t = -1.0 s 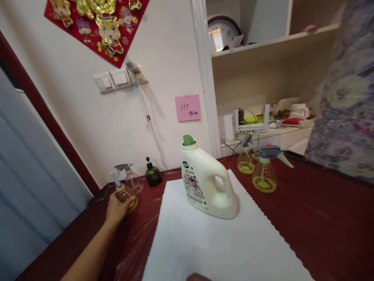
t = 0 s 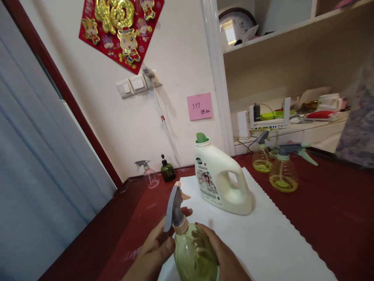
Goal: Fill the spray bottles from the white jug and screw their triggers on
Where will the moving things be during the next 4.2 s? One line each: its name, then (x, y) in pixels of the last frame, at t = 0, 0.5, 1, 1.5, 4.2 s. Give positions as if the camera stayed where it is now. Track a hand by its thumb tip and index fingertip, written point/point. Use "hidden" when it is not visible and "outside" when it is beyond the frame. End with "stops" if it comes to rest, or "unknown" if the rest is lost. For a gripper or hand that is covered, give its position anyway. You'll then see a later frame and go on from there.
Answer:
yellow-green translucent spray bottle: (195, 253) (192, 260) (194, 260) (198, 253) (200, 246)
grey and peach spray trigger: (176, 208) (173, 218) (176, 215) (169, 220) (129, 187)
left hand: (173, 239)/(184, 213) (173, 241)/(186, 224) (176, 239)/(188, 221) (185, 237)/(182, 219) (133, 187)/(134, 180)
right hand: (194, 273)/(193, 224) (191, 272)/(185, 232) (192, 261)/(188, 229) (197, 259)/(195, 224) (201, 280)/(201, 220)

